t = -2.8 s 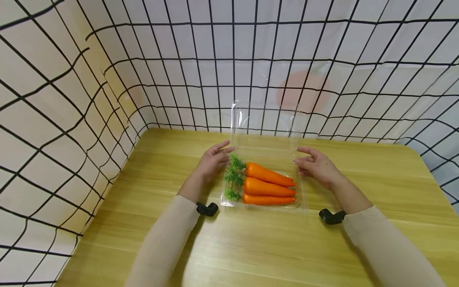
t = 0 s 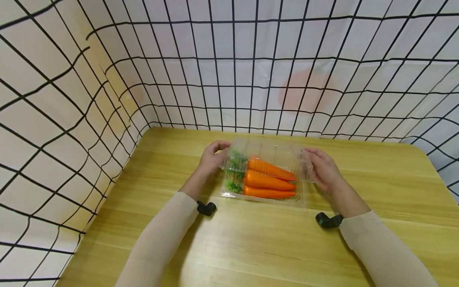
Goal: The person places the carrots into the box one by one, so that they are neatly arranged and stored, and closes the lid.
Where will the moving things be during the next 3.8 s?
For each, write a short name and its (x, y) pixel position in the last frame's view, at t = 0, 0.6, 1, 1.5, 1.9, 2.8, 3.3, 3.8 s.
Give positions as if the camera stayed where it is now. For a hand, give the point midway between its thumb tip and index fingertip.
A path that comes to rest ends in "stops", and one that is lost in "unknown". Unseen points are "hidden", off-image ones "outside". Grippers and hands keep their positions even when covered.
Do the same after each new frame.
clear plastic clamshell box of carrots: (265, 171) (267, 172) (267, 175) (267, 175) (267, 175) (267, 160) stops
left hand: (233, 147) (232, 152) (230, 159) (229, 168) (231, 172) (232, 164) stops
right hand: (306, 151) (310, 158) (314, 170) (313, 179) (310, 185) (308, 173) stops

